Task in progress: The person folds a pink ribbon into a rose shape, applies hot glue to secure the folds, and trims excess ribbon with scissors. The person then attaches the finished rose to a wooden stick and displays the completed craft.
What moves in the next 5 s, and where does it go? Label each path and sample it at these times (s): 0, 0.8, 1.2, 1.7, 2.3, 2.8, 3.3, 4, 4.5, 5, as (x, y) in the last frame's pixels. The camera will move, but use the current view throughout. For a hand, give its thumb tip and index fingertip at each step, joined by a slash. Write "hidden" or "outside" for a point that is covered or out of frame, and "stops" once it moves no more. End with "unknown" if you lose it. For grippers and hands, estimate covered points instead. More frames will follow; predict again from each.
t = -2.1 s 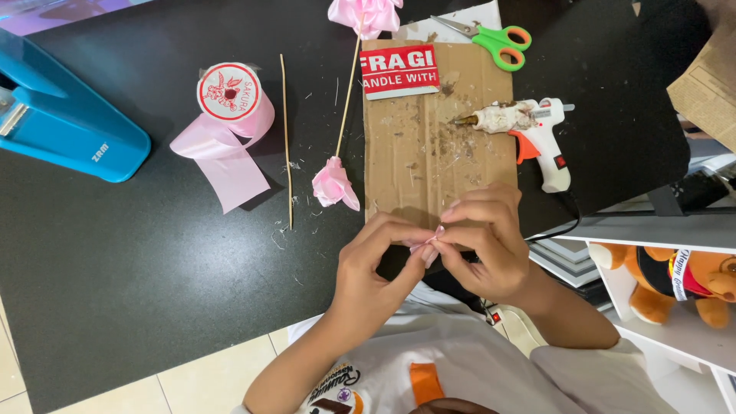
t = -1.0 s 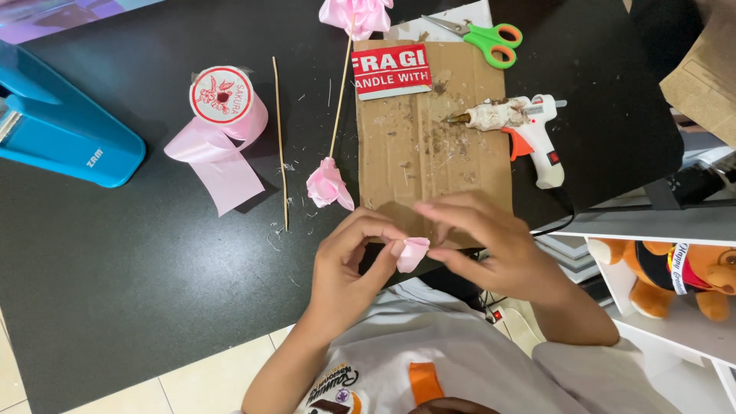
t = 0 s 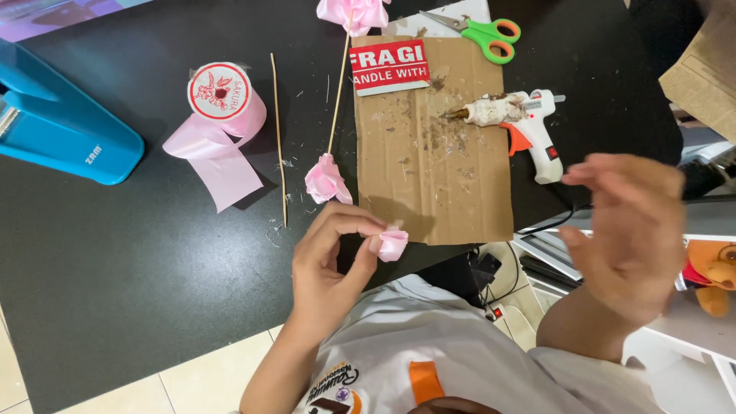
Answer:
folded pink ribbon petal: (392, 245) (410, 250) (399, 237) (420, 266) (426, 280) (400, 269) (400, 240) (392, 237) stops
white hot glue gun: (519, 118) (519, 118) (519, 118) (519, 118) (519, 118) (519, 118) (519, 120) (525, 227) (507, 233) (505, 237)
left hand: (376, 235)/(382, 235) (398, 248)/(403, 247) (418, 266)/(373, 201) (438, 276)/(425, 235) (434, 280)/(428, 261) (409, 262)/(406, 258) (400, 238)/(395, 230) (386, 237)/(370, 226) stops
right hand: (569, 228)/(612, 181) (416, 251)/(415, 242) (425, 236)/(425, 235) (443, 260)/(433, 252) (446, 273)/(432, 273) (515, 217)/(523, 182) (502, 155)/(543, 131) (499, 242)/(548, 217) (506, 238)/(534, 217) (514, 239)/(532, 222)

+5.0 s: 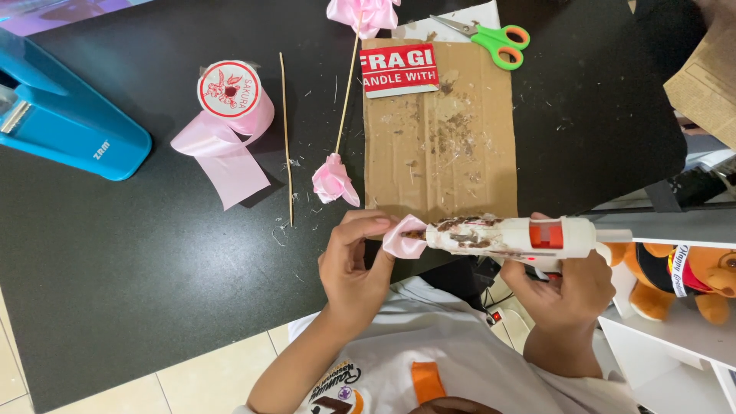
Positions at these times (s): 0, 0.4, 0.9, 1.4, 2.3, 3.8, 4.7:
folded pink ribbon petal: (404, 237) (403, 237) (406, 244) (413, 250) (431, 242) (434, 233) (442, 228)
white hot glue gun: (515, 239) (538, 233) (538, 150) (513, 140) stops
left hand: (394, 237)/(384, 226) (397, 238)/(384, 225) (401, 240)/(394, 235) (418, 243)/(410, 238) (424, 246)/(424, 230) (419, 243)/(424, 245) (397, 237)/(407, 249)
right hand: (522, 242)/(541, 226) (502, 249)/(553, 222) (507, 191)/(538, 177) (455, 246)/(490, 213) (445, 244)/(446, 248) (450, 239)/(456, 243) (455, 238)/(459, 239)

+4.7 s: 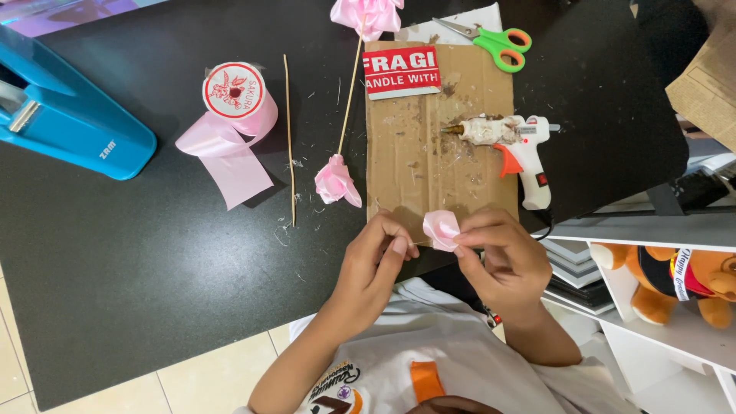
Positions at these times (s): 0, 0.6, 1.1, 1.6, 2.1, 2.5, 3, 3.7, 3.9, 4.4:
folded pink ribbon petal: (442, 229) (439, 229) (438, 228) (441, 226) (418, 238) (382, 215) (384, 223) (367, 222) (363, 225) (370, 223)
green-handled scissors: (489, 39) (489, 39) (489, 39) (489, 39) (489, 39) (485, 38) (507, 85) (432, 252) (432, 252) (442, 252)
left hand: (397, 238)/(407, 249) (409, 245)/(398, 239) (389, 239)/(378, 233) (388, 242)/(386, 209) (416, 243)/(417, 210) (375, 221)/(366, 188) (376, 227)/(368, 206) (361, 235)/(350, 205) (360, 235)/(348, 212) (366, 231)/(349, 216)
right hand: (454, 239)/(459, 240) (450, 237)/(462, 232) (450, 237)/(464, 234) (457, 232)/(471, 221) (451, 210)/(440, 174) (507, 58)/(515, 48) (521, 128)/(516, 110) (456, 278)/(467, 237) (459, 276)/(467, 239) (469, 255)/(468, 240)

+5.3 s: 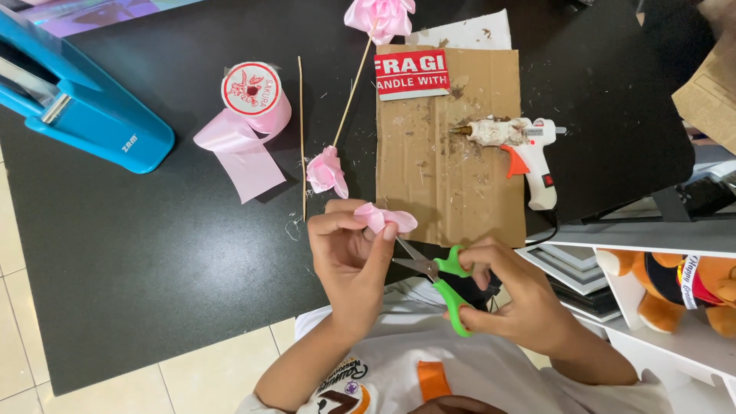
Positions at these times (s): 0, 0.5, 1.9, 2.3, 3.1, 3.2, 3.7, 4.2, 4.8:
folded pink ribbon petal: (384, 219) (390, 220) (407, 237) (382, 216) (404, 221) (402, 221) (424, 233) (436, 243) (433, 257)
green-handled scissors: (437, 273) (430, 262) (424, 269) (464, 228) (435, 189) stops
left hand: (389, 229)/(360, 224) (389, 234)/(368, 231) (402, 243)/(382, 239) (378, 223)/(356, 223) (396, 225)/(382, 218) (396, 225)/(382, 216) (408, 237)/(400, 230) (418, 259)/(424, 236) (424, 257)/(408, 226)
right hand: (457, 310)/(460, 268) (437, 301)/(446, 265) (422, 275)/(429, 266) (451, 251)/(463, 230) (427, 237)/(411, 249) (426, 237)/(415, 251) (477, 228)/(471, 216) (444, 246)/(449, 247) (439, 254)/(450, 261)

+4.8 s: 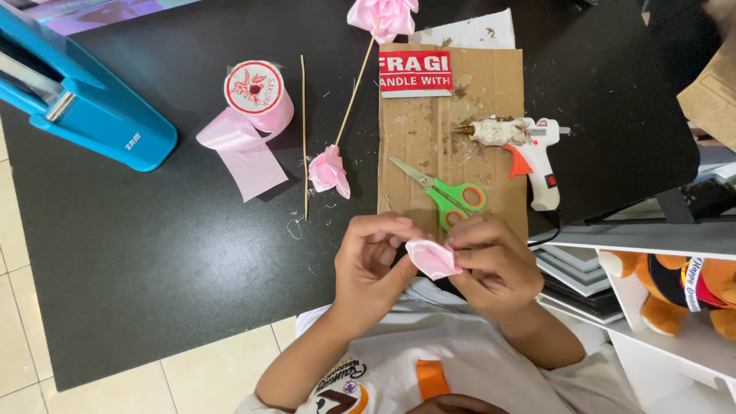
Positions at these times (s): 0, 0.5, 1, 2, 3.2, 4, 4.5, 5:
folded pink ribbon petal: (432, 258) (423, 256) (424, 248) (426, 251) (290, 231) (358, 141) (402, 145) (407, 147)
pink ribbon rose on a wooden stick: (328, 170) (328, 170) (328, 170) (328, 170) (328, 174) (470, 153) (480, 172) (455, 205)
left hand: (423, 257)/(407, 226) (416, 252)/(395, 228) (411, 246)/(399, 230) (411, 247)/(425, 247) (288, 240)/(254, 223) (341, 151)/(305, 108) (389, 157)/(364, 104) (389, 156)/(383, 115)
right hand: (439, 255)/(449, 262) (454, 268)/(451, 264) (448, 255)/(439, 253) (431, 243)/(431, 254) (344, 129)/(344, 138) (427, 163)/(421, 121) (440, 186)/(463, 162) (427, 206)/(443, 178)

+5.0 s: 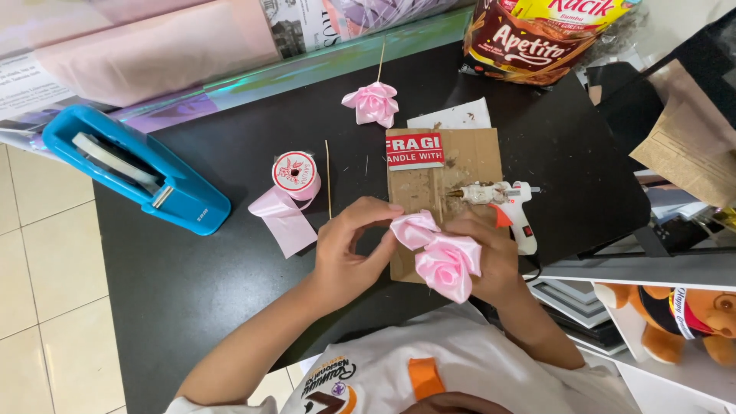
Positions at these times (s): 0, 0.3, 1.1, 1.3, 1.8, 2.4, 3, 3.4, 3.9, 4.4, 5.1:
folded pink ribbon petal: (413, 229) (415, 228) (400, 233) (388, 229) (378, 227) (374, 228) (379, 245) (418, 241) (422, 248) stops
pink ribbon rose on a wooden stick: (449, 265) (443, 252) (438, 248) (427, 249) (420, 253) (409, 249) (427, 264) (450, 258) (457, 283) (463, 300) (450, 292)
left hand: (401, 233)/(396, 211) (403, 234)/(415, 233) (388, 241)/(405, 248) (385, 249)/(398, 235) (375, 236)/(398, 220) (377, 238)/(395, 209) (381, 259)/(394, 224) (420, 257)/(443, 225) (421, 257)/(444, 233) (419, 250)/(442, 227) (418, 253)/(441, 236)
right hand: (430, 264)/(440, 243) (429, 253)/(435, 239) (423, 245)/(431, 235) (423, 240)/(426, 239) (423, 233)/(422, 242) (422, 243)/(420, 235) (432, 254)/(441, 249) (472, 269)/(480, 291) (456, 298)/(444, 282) (453, 309)/(462, 287) (440, 298)/(451, 298)

